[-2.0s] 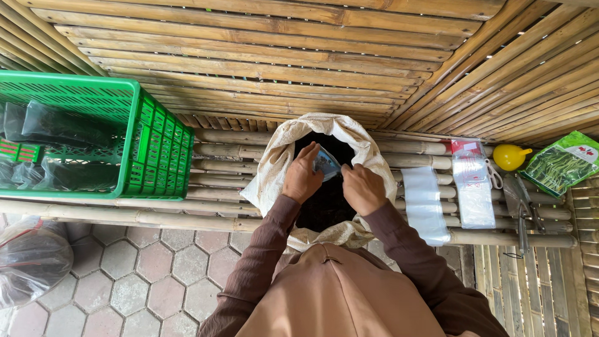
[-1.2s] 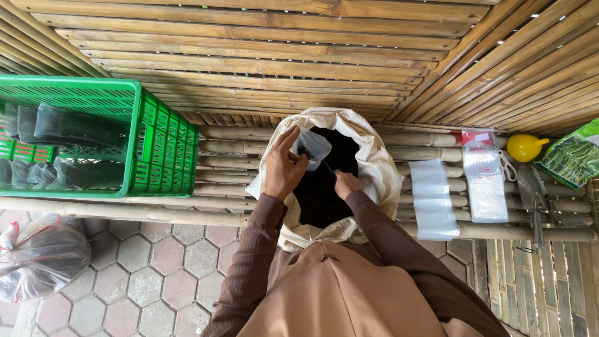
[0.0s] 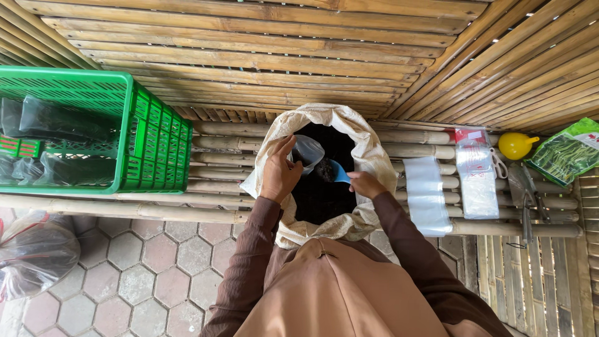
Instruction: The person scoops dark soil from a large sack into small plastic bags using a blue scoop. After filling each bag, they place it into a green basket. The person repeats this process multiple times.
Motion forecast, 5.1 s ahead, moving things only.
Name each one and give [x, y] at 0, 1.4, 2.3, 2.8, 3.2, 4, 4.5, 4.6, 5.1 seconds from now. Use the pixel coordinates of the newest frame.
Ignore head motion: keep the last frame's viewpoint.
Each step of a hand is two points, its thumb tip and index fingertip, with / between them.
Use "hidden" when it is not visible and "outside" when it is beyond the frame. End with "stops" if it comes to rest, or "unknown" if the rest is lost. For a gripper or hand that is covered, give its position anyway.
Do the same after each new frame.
small clear plastic bag: [307, 153] [316, 155] [313, 137] [311, 137] [308, 138] [302, 142] [306, 148] [311, 151] [321, 157]
blue plastic scoop: [334, 171] [323, 152] [312, 186] [328, 195] [326, 167] [326, 167] [332, 169] [338, 167] [364, 150]
left hand: [299, 164]/[293, 136] [309, 160]/[305, 131] [306, 148]/[295, 117] [303, 148]/[292, 117] [301, 149]/[290, 118] [295, 153]/[283, 122] [298, 158]/[292, 127] [303, 162]/[298, 132] [315, 169]/[311, 139]
right hand: [354, 182]/[347, 175] [352, 171]/[348, 159] [329, 200]/[324, 196] [351, 205]/[345, 200] [342, 176]/[339, 170] [337, 178]/[332, 168] [348, 177]/[344, 172] [354, 176]/[349, 169] [384, 170]/[379, 155]

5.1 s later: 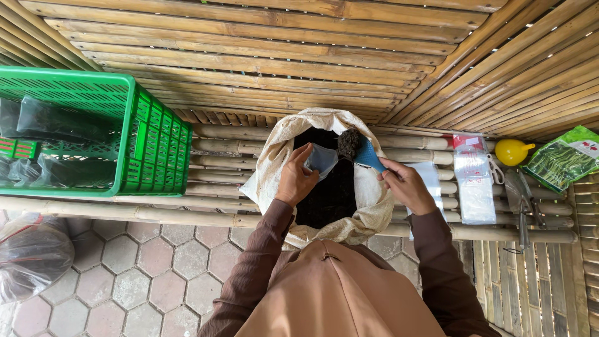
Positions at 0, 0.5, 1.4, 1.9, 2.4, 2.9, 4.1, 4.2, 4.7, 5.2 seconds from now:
small clear plastic bag: [321, 160] [317, 162] [319, 158] [312, 150] [308, 146] [309, 146] [328, 164] stops
blue plastic scoop: [363, 154] [343, 164] [358, 142] [337, 175] [334, 166] [324, 187] [360, 170] [354, 168] [332, 167] [351, 180]
left hand: [315, 172]/[311, 142] [320, 174]/[316, 143] [315, 168]/[308, 139] [304, 161]/[297, 131] [302, 159]/[292, 127] [303, 159]/[293, 127] [326, 178]/[329, 147] [327, 181]/[333, 149] [314, 174]/[318, 152] [311, 173]/[315, 155]
right hand: [383, 174]/[378, 159] [367, 180]/[360, 167] [376, 164]/[376, 153] [351, 185]/[347, 183] [343, 177]/[344, 176] [335, 194]/[330, 187] [394, 175]/[382, 167] [381, 173]/[370, 166] [351, 171]/[351, 176] [367, 191]/[365, 187]

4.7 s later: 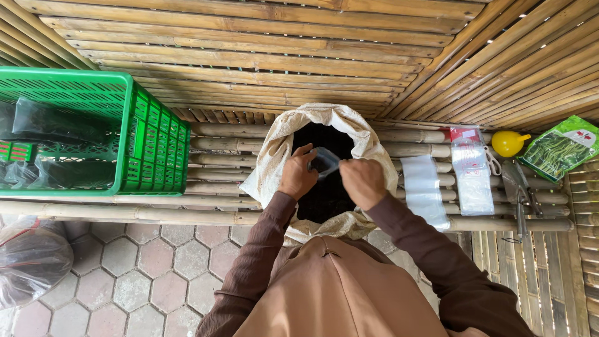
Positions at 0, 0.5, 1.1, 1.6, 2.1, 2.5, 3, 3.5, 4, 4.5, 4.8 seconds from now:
small clear plastic bag: [323, 163] [326, 162] [319, 146] [320, 146] [321, 155] [327, 161] [325, 164] [319, 158] [313, 152] [309, 145] [313, 150]
blue plastic scoop: [329, 162] [349, 176] [332, 162] [329, 182] [341, 185] [368, 167] [333, 164] [320, 155] [342, 166] [324, 194] [330, 192]
left hand: [312, 170]/[315, 148] [309, 169]/[312, 152] [305, 153]/[303, 130] [304, 156]/[303, 132] [306, 164]/[307, 142] [316, 172]/[322, 148] [319, 177]/[323, 150] [311, 165]/[309, 139] [304, 159]/[299, 134] [299, 159]/[289, 132] [303, 162]/[297, 134]
right hand: [348, 166]/[349, 171] [365, 186]/[363, 182] [343, 173]/[341, 170] [343, 188]/[334, 182] [365, 191]/[356, 188] [403, 175]/[390, 167] [348, 164]/[341, 161] [346, 159]/[347, 166] [366, 175]/[358, 167] [338, 198]/[332, 194] [352, 194]/[344, 192]

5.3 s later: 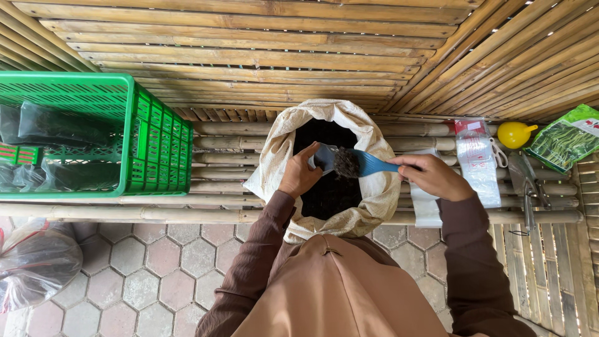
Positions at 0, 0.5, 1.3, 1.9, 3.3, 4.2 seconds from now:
small clear plastic bag: [323, 158] [323, 159] [311, 132] [310, 137] [315, 157] [313, 154]
blue plastic scoop: [360, 163] [323, 161] [329, 177] [319, 187] [319, 152] [357, 144]
left hand: [318, 170]/[318, 142] [319, 171]/[319, 141] [304, 148]/[294, 118] [303, 149]/[294, 120] [307, 163]/[304, 135] [306, 165]/[300, 137]
right hand: [400, 171]/[390, 163] [341, 165]/[341, 170] [351, 182]/[344, 180] [335, 187]/[328, 184] [346, 161]/[347, 161] [354, 162]/[361, 151]

